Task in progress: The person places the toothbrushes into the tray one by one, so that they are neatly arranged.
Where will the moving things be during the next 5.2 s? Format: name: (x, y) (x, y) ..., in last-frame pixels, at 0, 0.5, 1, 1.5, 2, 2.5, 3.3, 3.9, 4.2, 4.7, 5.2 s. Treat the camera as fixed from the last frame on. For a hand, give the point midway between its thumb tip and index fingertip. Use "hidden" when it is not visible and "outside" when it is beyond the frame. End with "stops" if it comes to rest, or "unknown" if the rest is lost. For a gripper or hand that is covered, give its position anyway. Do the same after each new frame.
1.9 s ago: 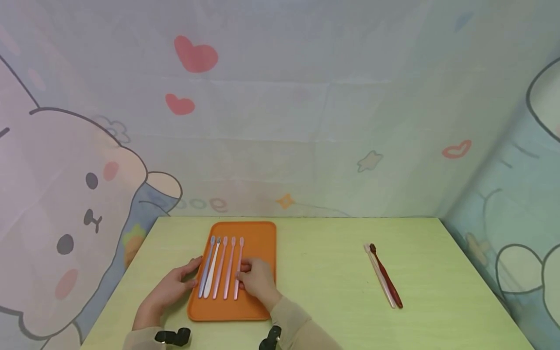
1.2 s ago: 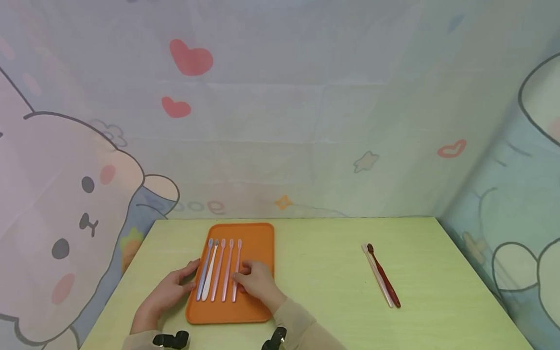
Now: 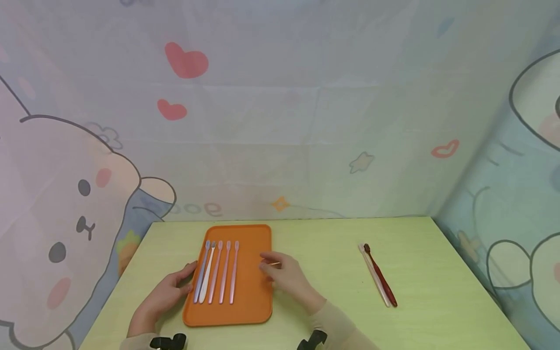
right hand: (259, 255) (274, 251) (291, 250) (302, 250) (309, 259) (324, 260) (349, 250) (363, 252) (368, 255) (373, 262) (374, 266)

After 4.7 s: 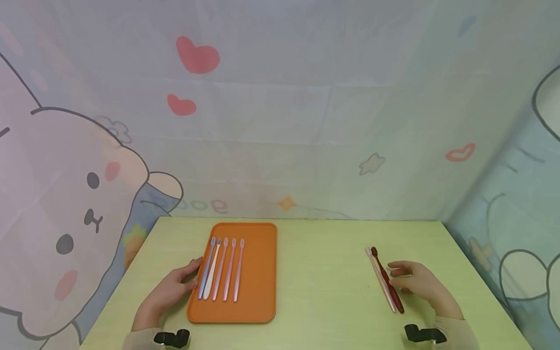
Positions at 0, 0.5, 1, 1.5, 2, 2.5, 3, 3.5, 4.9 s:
dark red toothbrush: (388, 280) (387, 280) (390, 281) (391, 280) (392, 281) (393, 280) (392, 277) (389, 274) (355, 277)
right hand: (380, 266) (380, 269) (380, 272) (381, 272) (382, 273) (382, 272) (382, 269) (379, 266) (346, 267)

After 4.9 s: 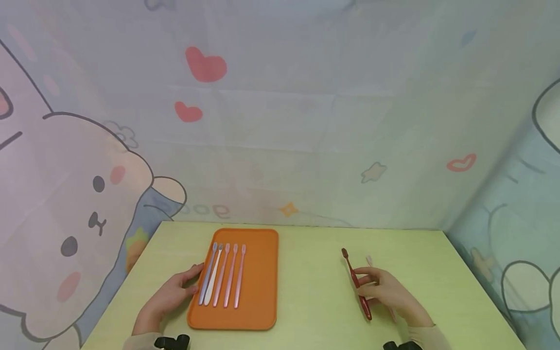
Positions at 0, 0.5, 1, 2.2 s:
dark red toothbrush: (357, 284) (330, 290) (302, 282) hidden
right hand: (348, 274) (322, 279) (298, 271) unknown

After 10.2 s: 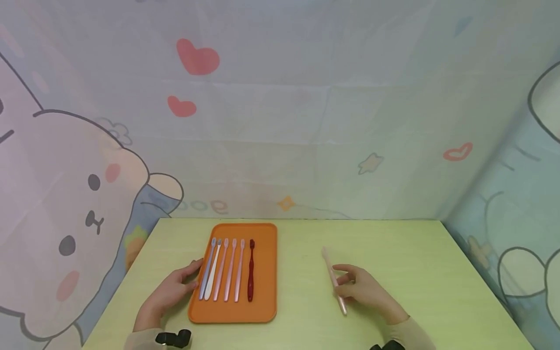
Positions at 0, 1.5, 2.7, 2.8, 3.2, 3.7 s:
pale pink toothbrush: (335, 281) (263, 270) stops
right hand: (328, 272) (260, 263) (267, 258) (272, 258) (293, 262) unknown

